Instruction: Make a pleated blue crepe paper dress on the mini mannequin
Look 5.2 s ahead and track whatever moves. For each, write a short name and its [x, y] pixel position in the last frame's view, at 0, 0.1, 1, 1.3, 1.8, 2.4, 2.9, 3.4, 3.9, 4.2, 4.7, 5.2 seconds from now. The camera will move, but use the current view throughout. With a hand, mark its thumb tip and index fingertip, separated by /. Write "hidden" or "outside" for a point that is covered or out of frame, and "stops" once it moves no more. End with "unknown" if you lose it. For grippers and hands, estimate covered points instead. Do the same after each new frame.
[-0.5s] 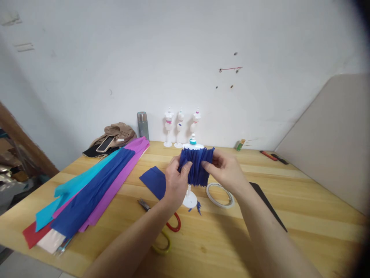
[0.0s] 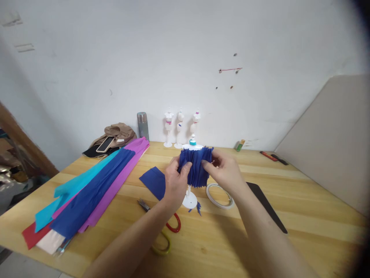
pleated blue crepe paper: [196, 166] [196, 166] [194, 163] [192, 163] stops
right hand: [203, 161]/[202, 162] [202, 161]/[201, 161] [195, 167]/[198, 168] [196, 168]/[199, 167] [197, 167]/[198, 165] [197, 165]/[199, 164] [196, 164]/[201, 164] [194, 165]/[198, 162] [194, 163]/[202, 165] [195, 162]/[201, 164] [195, 164]/[200, 164] [192, 164]/[201, 166]

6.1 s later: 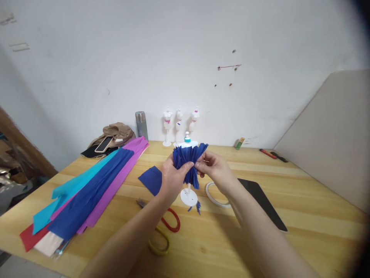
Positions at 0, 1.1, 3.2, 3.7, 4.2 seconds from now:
left hand: [192, 161]/[187, 157] [191, 162]/[185, 155] [184, 172]/[185, 159] [184, 165]/[184, 159] unknown
right hand: [191, 165]/[199, 164] [193, 167]/[199, 164] [189, 168]/[191, 162] stops

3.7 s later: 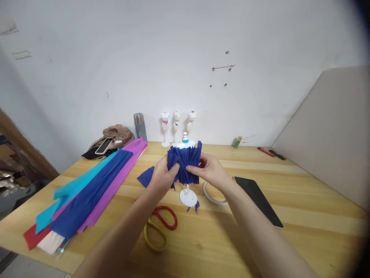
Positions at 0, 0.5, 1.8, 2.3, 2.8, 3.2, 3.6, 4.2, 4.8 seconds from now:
right hand: [185, 167]/[185, 161] [186, 166]/[185, 159] [184, 167]/[185, 163] [184, 166]/[184, 161] [187, 164]/[190, 158] [188, 165]/[191, 166] [188, 167]/[188, 164] [188, 170]/[191, 167] [186, 169]/[187, 166]

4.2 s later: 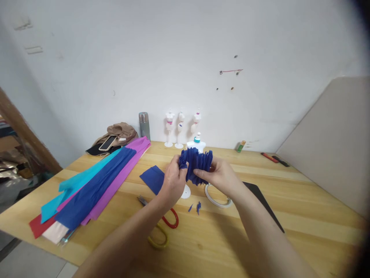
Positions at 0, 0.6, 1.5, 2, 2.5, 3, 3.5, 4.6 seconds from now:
left hand: [184, 163]/[187, 162] [182, 161]/[183, 160] [180, 163]/[183, 163] [181, 160]/[181, 158] [183, 161]/[186, 157] [183, 160]/[184, 155] [186, 160]/[184, 157] [184, 162]/[185, 161]
right hand: [193, 170]/[195, 167] [191, 169]/[191, 166] [190, 168]/[190, 166] [188, 167]/[188, 164] [192, 164]/[192, 161] [194, 161]/[193, 162] [191, 162]/[192, 161] [191, 166]/[192, 160]

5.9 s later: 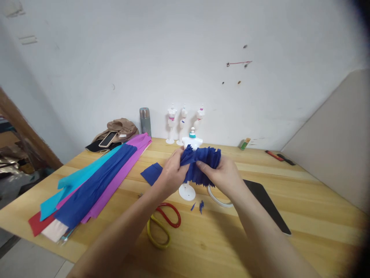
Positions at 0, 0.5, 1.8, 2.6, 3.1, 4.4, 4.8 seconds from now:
pleated blue crepe paper: [199, 164] [198, 167] [195, 173] [196, 180] [195, 183] stops
left hand: [188, 162]/[192, 153] [187, 162]/[189, 153] [180, 166]/[183, 159] [196, 175]/[192, 167] [193, 188]/[195, 168] [192, 171]/[190, 168] [193, 167]/[193, 169]
right hand: [197, 160]/[197, 160] [198, 162]/[200, 165] [194, 167]/[194, 169] [190, 170]/[191, 171] [185, 173]/[189, 173] [186, 173]/[193, 175] [186, 173]/[190, 171]

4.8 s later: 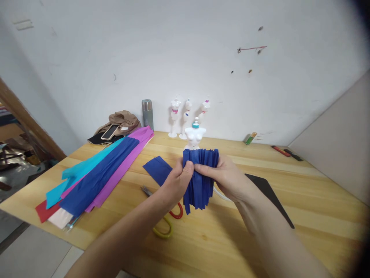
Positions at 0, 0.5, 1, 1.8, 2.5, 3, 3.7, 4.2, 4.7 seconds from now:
pleated blue crepe paper: [199, 178] [197, 177] [199, 177] [199, 177] [195, 174] [196, 172] [200, 175] [202, 168] [199, 164]
left hand: [197, 160]/[197, 162] [195, 158]/[195, 160] [197, 171]/[198, 161] [197, 182]/[195, 163] [196, 177]/[196, 161] [196, 176]/[197, 162] [201, 183]/[201, 165] [208, 174]/[201, 175] [202, 164]/[201, 169]
right hand: [191, 166]/[194, 164] [190, 167]/[192, 166] [192, 166]/[196, 168] [192, 165]/[196, 167] [198, 169]/[191, 161] [199, 175]/[201, 181] [194, 176]/[196, 176] [199, 168]/[202, 169] [195, 164]/[204, 167]

